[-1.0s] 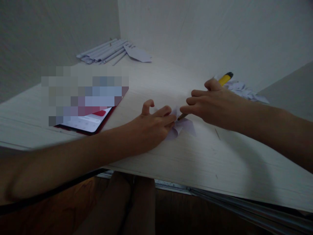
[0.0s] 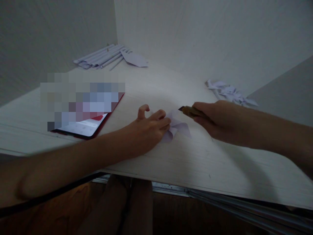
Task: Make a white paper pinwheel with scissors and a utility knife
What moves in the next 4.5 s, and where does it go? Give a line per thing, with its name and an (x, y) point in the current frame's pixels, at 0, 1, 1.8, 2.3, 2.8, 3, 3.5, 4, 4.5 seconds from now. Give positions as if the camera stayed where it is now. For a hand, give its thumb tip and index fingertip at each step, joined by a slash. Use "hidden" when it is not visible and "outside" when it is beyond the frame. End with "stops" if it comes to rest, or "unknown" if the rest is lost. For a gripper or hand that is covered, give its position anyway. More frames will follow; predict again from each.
yellow utility knife: (201, 116) (220, 154) (218, 147) (202, 164) (214, 155) (211, 125) (201, 101) (199, 100) (198, 100)
right hand: (193, 121)/(195, 125) (179, 134)/(184, 140) (172, 130)/(174, 136) (169, 137)/(167, 139) (176, 131)/(176, 135) (192, 119)/(190, 122) (185, 116)/(177, 119) stops

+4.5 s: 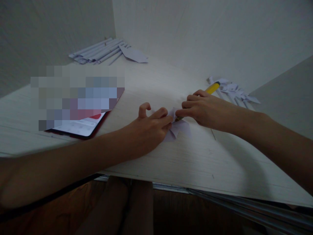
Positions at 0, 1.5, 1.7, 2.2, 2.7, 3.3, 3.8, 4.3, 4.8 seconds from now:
yellow utility knife: (202, 98) (182, 122) (185, 122) (221, 152) (224, 148) (240, 122) (177, 94) (204, 101) (204, 101)
right hand: (185, 115)/(178, 118) (192, 125)/(183, 128) (189, 127)/(185, 129) (181, 134)/(187, 141) (182, 133)/(185, 140) (195, 105)/(196, 115) (166, 83)/(169, 83) (179, 113)/(183, 117) (175, 120)/(176, 118)

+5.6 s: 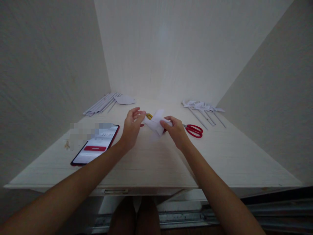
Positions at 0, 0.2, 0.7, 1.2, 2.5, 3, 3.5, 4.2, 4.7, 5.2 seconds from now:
white paper pinwheel: (156, 122) (156, 116) (156, 115) (154, 115) (154, 115) (154, 116) (157, 118) (160, 114) (159, 115) (156, 115)
left hand: (145, 113)/(143, 110) (153, 115)/(154, 115) (156, 117)/(155, 114) (156, 117)/(156, 116) (156, 117)/(156, 116) (156, 117)/(156, 116) (160, 122)/(160, 119) (156, 121)/(150, 122) (154, 122)/(154, 123) (153, 121)/(152, 123)
right hand: (160, 121)/(161, 123) (160, 114)/(161, 115) (159, 114)/(160, 115) (159, 114)/(161, 114) (159, 119)/(159, 120) (163, 113)/(164, 111) (160, 117)/(160, 119) (163, 114)/(163, 117) (161, 115)/(161, 117) (158, 116)/(158, 118)

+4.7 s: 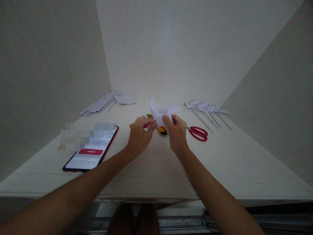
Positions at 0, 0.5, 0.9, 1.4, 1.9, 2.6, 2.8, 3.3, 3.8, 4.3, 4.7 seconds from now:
white paper pinwheel: (161, 116) (158, 116) (159, 116) (157, 117) (155, 117) stops
left hand: (155, 123)/(156, 125) (154, 123)/(153, 124) (155, 123)/(153, 124) (159, 122)/(157, 117) (156, 118)/(155, 117) (155, 118)/(155, 115) (155, 118)/(154, 115) (155, 118)/(155, 115) (157, 119)/(156, 116) (156, 119)/(156, 117) (156, 119)/(154, 120)
right hand: (164, 116)/(164, 119) (160, 117)/(160, 120) (162, 116)/(160, 118) (159, 118)/(158, 120) (163, 117)/(164, 115) (159, 121)/(159, 122) (159, 121)/(159, 122) (161, 120)/(161, 121) (161, 120)/(163, 121) (162, 121)/(164, 120) (165, 119)/(160, 115)

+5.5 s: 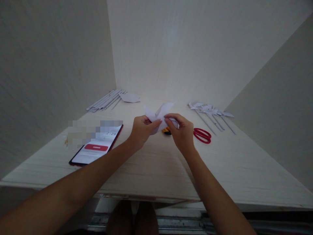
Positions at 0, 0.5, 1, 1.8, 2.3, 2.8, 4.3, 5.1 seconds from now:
white paper pinwheel: (160, 117) (160, 118) (161, 119) (161, 120) (160, 120) (162, 122) stops
right hand: (168, 120)/(164, 118) (166, 121)/(165, 119) (166, 122)/(165, 120) (166, 120)/(165, 111) (170, 122)/(163, 121) (168, 122)/(167, 119) (166, 125)/(166, 126) (168, 125)/(167, 125)

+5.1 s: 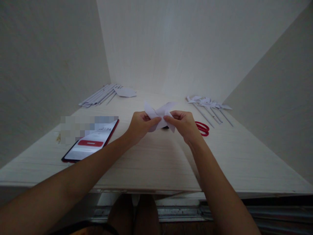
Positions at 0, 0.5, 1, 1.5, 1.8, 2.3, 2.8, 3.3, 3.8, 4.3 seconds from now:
white paper pinwheel: (160, 116) (161, 116) (153, 110) (156, 115) (158, 117) (154, 119) (189, 154) (180, 180) (170, 160) (157, 125)
thin wooden toothpick: hidden hidden hidden hidden (188, 134) (179, 130) hidden hidden hidden (161, 141)
left hand: (162, 118)/(161, 116) (163, 119)/(161, 117) (154, 112)/(150, 115) (156, 116)/(152, 119) (158, 118)/(156, 119) (155, 121)/(152, 125) (179, 155)/(181, 154) (165, 177)/(174, 175) (167, 158)/(169, 160) (159, 126)/(156, 126)
right hand: (165, 118)/(164, 118) (165, 118)/(163, 120) (185, 106)/(180, 109) (197, 142)/(197, 146) (187, 135)/(188, 138) (182, 131)/(179, 130) (180, 140)/(177, 139) (177, 123)/(173, 123) (170, 118)/(169, 119) (181, 114)/(179, 115)

